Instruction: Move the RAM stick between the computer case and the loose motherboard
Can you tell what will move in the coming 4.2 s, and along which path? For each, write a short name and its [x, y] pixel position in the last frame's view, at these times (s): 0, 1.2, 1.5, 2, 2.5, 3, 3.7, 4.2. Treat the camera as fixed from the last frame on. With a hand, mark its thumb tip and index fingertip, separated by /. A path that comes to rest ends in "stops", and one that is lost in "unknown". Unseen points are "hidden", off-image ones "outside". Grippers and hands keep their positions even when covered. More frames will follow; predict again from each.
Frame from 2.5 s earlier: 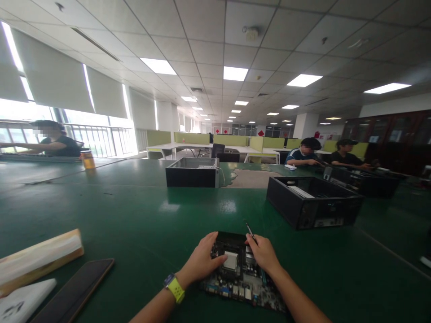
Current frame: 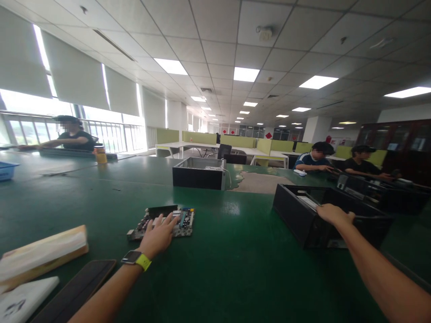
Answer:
loose motherboard: [165, 223] [173, 226] [173, 226] [173, 226] [166, 224] [190, 235] [244, 273] [244, 275]
open black computer case with teal fan: [330, 216] [257, 269] [257, 269] [257, 269] [261, 257] [317, 206] [321, 206] [321, 206]
green RAM stick: hidden hidden hidden [262, 206] hidden hidden [263, 236] [261, 237]
left hand: [178, 232]/[183, 217] [235, 273]/[235, 261] [240, 276]/[239, 264] [196, 195]/[195, 195] [175, 233]/[171, 224] [200, 246]/[201, 238] [228, 242]/[224, 242] [222, 242]/[224, 237]
right hand: [318, 206]/[319, 210] [263, 244]/[261, 242] [262, 248]/[261, 244] [249, 217]/[237, 222] outside/[172, 321] [288, 221]/[289, 222] [259, 234]/[252, 243] [256, 235]/[250, 243]

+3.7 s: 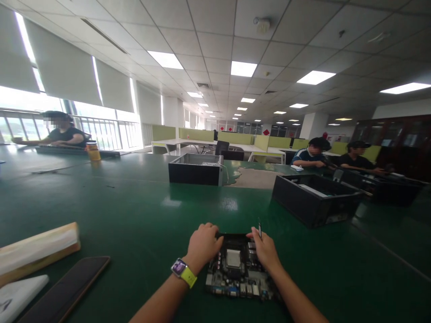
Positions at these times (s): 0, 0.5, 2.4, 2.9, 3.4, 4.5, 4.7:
loose motherboard: [240, 267] [240, 269] [236, 257] [154, 213] stops
open black computer case with teal fan: [318, 198] [318, 198] [318, 198] [316, 199] [316, 200] [288, 251] [258, 252]
green RAM stick: [260, 231] [257, 231] [281, 211] hidden hidden [292, 198] hidden
left hand: [224, 237]/[221, 237] [218, 237]/[221, 233] [255, 282]/[250, 273] [167, 219]/[167, 218] [164, 218]/[161, 214] [269, 240]/[260, 247] [231, 248]/[228, 252]
right hand: [256, 229]/[249, 238] [253, 230]/[246, 238] [275, 212]/[271, 223] [313, 192]/[313, 195] [312, 189]/[314, 192] [289, 211]/[280, 219] [271, 211]/[265, 213]

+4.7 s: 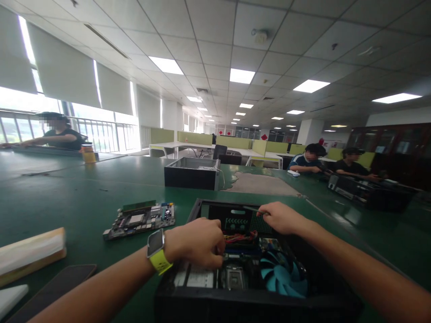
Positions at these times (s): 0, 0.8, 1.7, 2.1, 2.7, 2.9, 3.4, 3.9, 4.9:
loose motherboard: [141, 221] [141, 221] [141, 220] [144, 220] [187, 237] [213, 260] [230, 280] stops
open black computer case with teal fan: [249, 260] [241, 264] [240, 262] [280, 233] [308, 214] [316, 207] stops
left hand: [222, 255]/[219, 259] [223, 264]/[220, 257] [172, 207]/[168, 201] [163, 227]/[158, 218] [204, 258]/[202, 241] [235, 304]/[231, 271] [211, 241]/[212, 219] [204, 242]/[210, 225] [203, 246]/[211, 231]
right hand: [264, 217]/[259, 219] [253, 243]/[249, 239] outside unknown

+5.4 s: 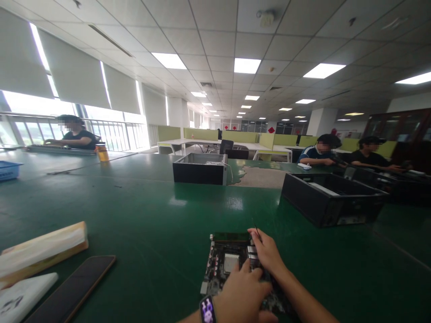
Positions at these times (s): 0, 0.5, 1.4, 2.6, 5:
loose motherboard: [240, 269] [181, 223] [141, 217] [141, 217] [242, 282]
open black computer case with teal fan: [332, 198] [334, 199] [328, 207] [335, 204] [335, 204]
green RAM stick: [258, 234] [318, 182] [311, 199] hidden [283, 221]
left hand: [275, 318]/[271, 289] [198, 233]/[200, 229] [205, 212]/[206, 203] [254, 247]/[248, 240] [248, 309]/[246, 285]
right hand: [254, 232]/[247, 231] [318, 188]/[317, 188] [305, 205]/[314, 203] [269, 238]/[266, 238] [283, 225]/[277, 226]

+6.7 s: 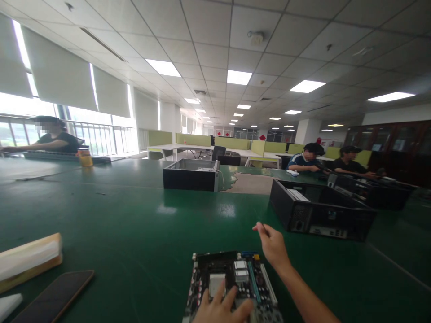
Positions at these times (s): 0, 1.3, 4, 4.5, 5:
loose motherboard: hidden [141, 229] hidden [195, 254] [237, 293]
open black computer case with teal fan: [319, 209] [285, 247] [257, 258] [301, 210] [309, 204]
green RAM stick: [264, 229] [246, 278] hidden hidden hidden
right hand: [259, 226]/[255, 231] [252, 267]/[244, 252] outside/[171, 315] [274, 231]/[270, 222] [283, 224]/[280, 225]

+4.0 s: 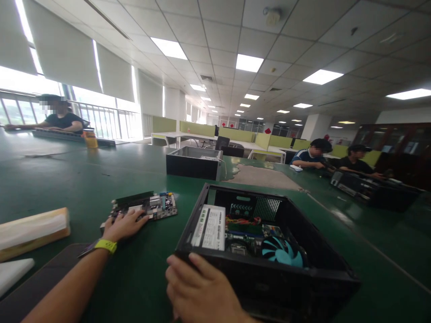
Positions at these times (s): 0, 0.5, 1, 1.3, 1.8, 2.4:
loose motherboard: hidden [194, 236] [233, 275] [232, 279] [230, 283] [230, 282]
open black computer case with teal fan: [259, 244] [304, 203] [312, 198] stops
right hand: [174, 317]/[169, 288] [273, 222]/[269, 213] [283, 216]/[279, 216] [241, 243]/[242, 235] [242, 246]/[238, 245] [242, 245]/[239, 247]

